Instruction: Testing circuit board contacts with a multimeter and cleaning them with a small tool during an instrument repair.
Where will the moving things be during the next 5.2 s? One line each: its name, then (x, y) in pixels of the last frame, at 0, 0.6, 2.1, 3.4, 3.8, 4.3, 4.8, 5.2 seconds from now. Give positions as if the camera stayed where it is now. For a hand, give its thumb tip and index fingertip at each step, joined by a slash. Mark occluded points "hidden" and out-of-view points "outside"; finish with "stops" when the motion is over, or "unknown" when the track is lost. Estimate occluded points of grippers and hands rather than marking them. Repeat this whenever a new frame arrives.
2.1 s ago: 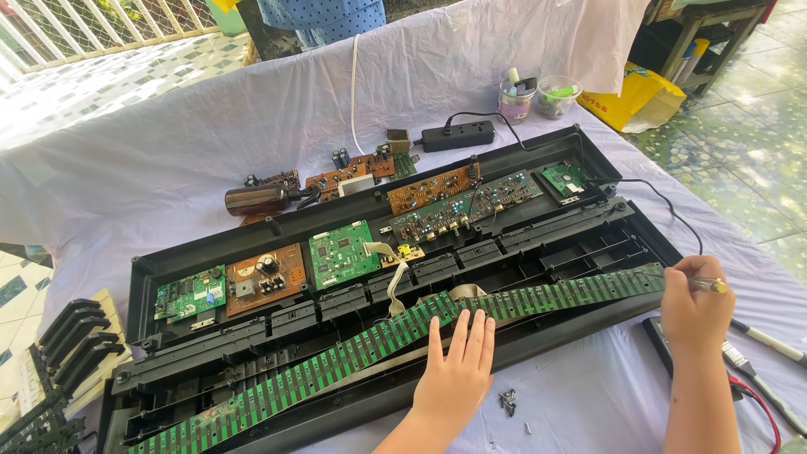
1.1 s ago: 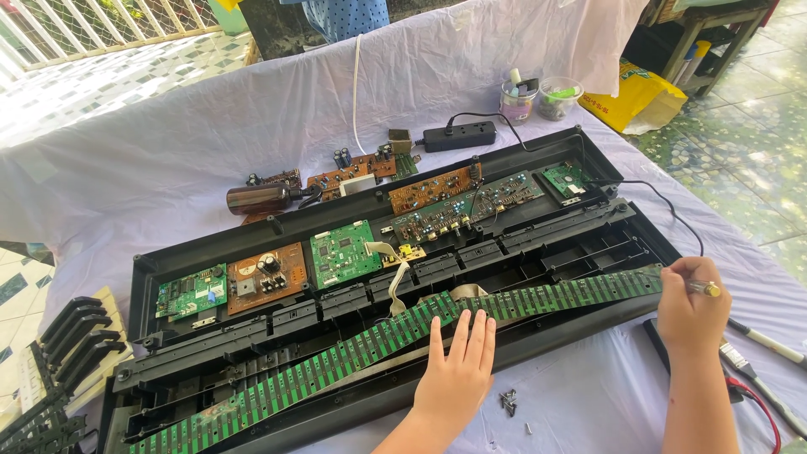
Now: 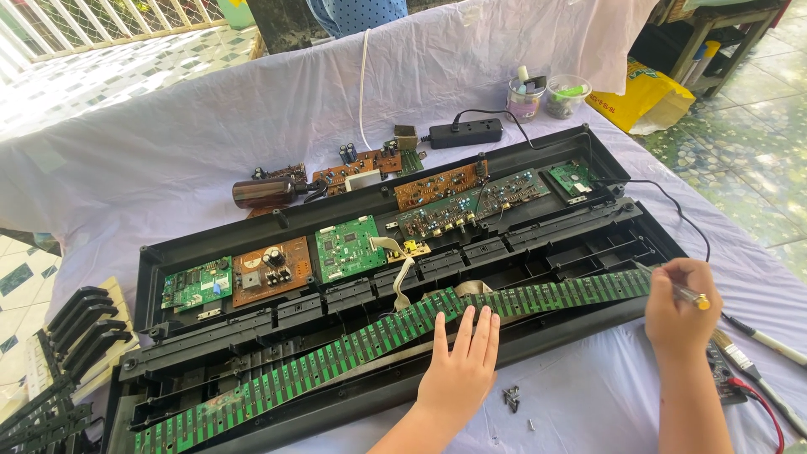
clear-handled tester screwdriver with yellow cap: (676, 288) (436, 287) (438, 288) (434, 285) stops
left hand: (493, 364)/(496, 318) (443, 389)/(428, 332) (420, 349)/(421, 331) stops
right hand: (665, 274)/(664, 273) (413, 283)/(427, 302) (414, 280)/(433, 297) (414, 278)/(424, 299) (411, 281)/(420, 299) (415, 273)/(427, 297) (409, 277)/(422, 299) (413, 270)/(434, 295)

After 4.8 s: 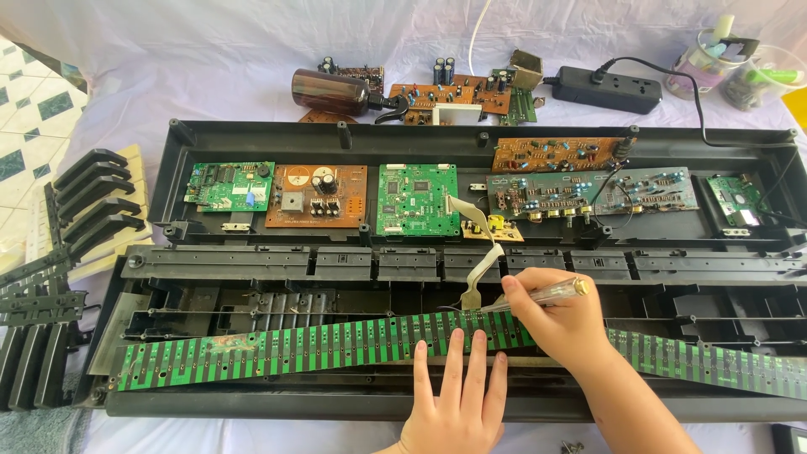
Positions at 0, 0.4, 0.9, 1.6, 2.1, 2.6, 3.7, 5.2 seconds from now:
clear-handled tester screwdriver with yellow cap: (535, 299) (541, 296) (558, 292) (555, 293) (566, 286) (561, 295) (551, 308) (571, 291)
right hand: (508, 280)/(514, 313) (517, 273)/(532, 315) (537, 266)/(556, 314) (536, 266)/(554, 317) (551, 259)/(559, 311) (541, 268)/(558, 316) (533, 283)/(549, 322) (554, 266)/(573, 314)

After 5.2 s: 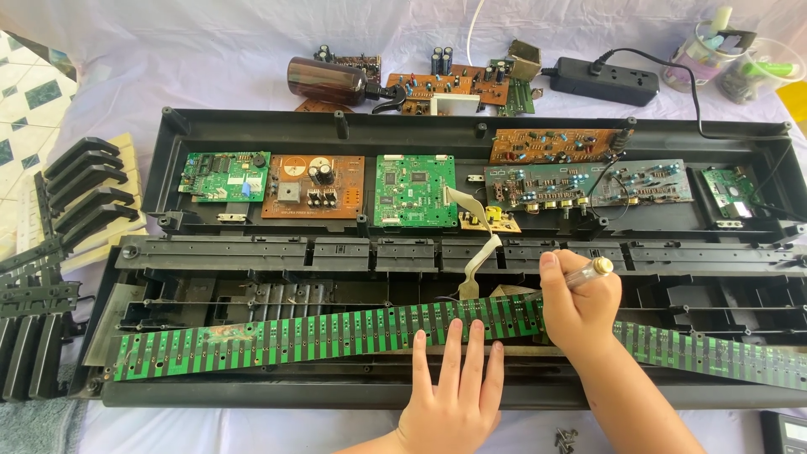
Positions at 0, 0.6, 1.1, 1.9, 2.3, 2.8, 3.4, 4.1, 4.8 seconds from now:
clear-handled tester screwdriver with yellow cap: (569, 280) (567, 285) (562, 292) (464, 302) (452, 303) (458, 312) (459, 309) (465, 310) (476, 304)
left hand: (492, 378)/(499, 346) (492, 376)/(498, 346) (491, 375)/(497, 345) (492, 373)/(497, 352) (484, 372)/(489, 352) (482, 366)/(485, 355) (481, 366)/(485, 351) (482, 367)/(487, 351) (486, 368)/(491, 347)
right hand: (552, 255)/(570, 303) (545, 263)/(568, 305) (542, 268)/(562, 309) (430, 298)/(438, 315) (418, 306)/(426, 316) (424, 305)/(434, 317) (428, 301)/(433, 312) (438, 296)/(453, 317) (451, 286)/(473, 316)

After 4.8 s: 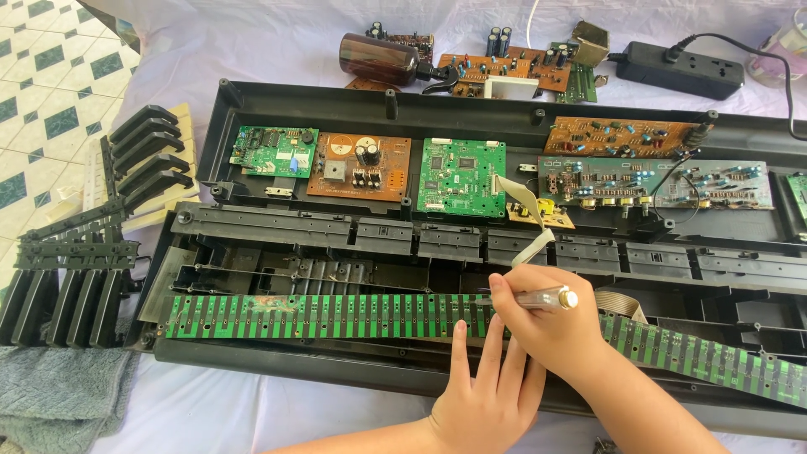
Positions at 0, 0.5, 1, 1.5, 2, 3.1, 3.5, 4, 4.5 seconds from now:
clear-handled tester screwdriver with yellow cap: (525, 299) (520, 304) (525, 301) (533, 297) (537, 297) (509, 306) (511, 305) (517, 301) (519, 303)
right hand: (499, 278)/(519, 312) (494, 283)/(515, 315) (500, 278)/(524, 314) (509, 275)/(531, 313) (517, 272)/(538, 312) (479, 292)/(492, 313) (480, 290)/(494, 313) (489, 283)/(508, 316) (491, 283)/(514, 318)

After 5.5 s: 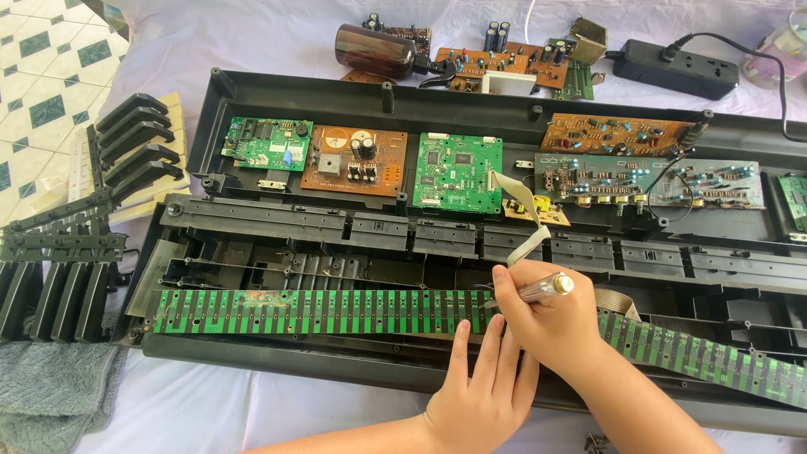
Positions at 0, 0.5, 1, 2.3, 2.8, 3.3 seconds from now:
clear-handled tester screwdriver with yellow cap: (527, 293) (529, 297) (535, 291) (374, 279) (338, 303) (354, 296)
left hand: (532, 363)/(531, 346) (533, 362)/(532, 343) (532, 366)/(532, 346) (404, 405)/(391, 348) (397, 397)/(387, 358) (400, 398)/(392, 357)
right hand: (503, 270)/(525, 311) (505, 272)/(533, 312) (514, 267)/(536, 312) (347, 264)/(350, 288) (307, 301)/(313, 308) (321, 289)/(334, 301)

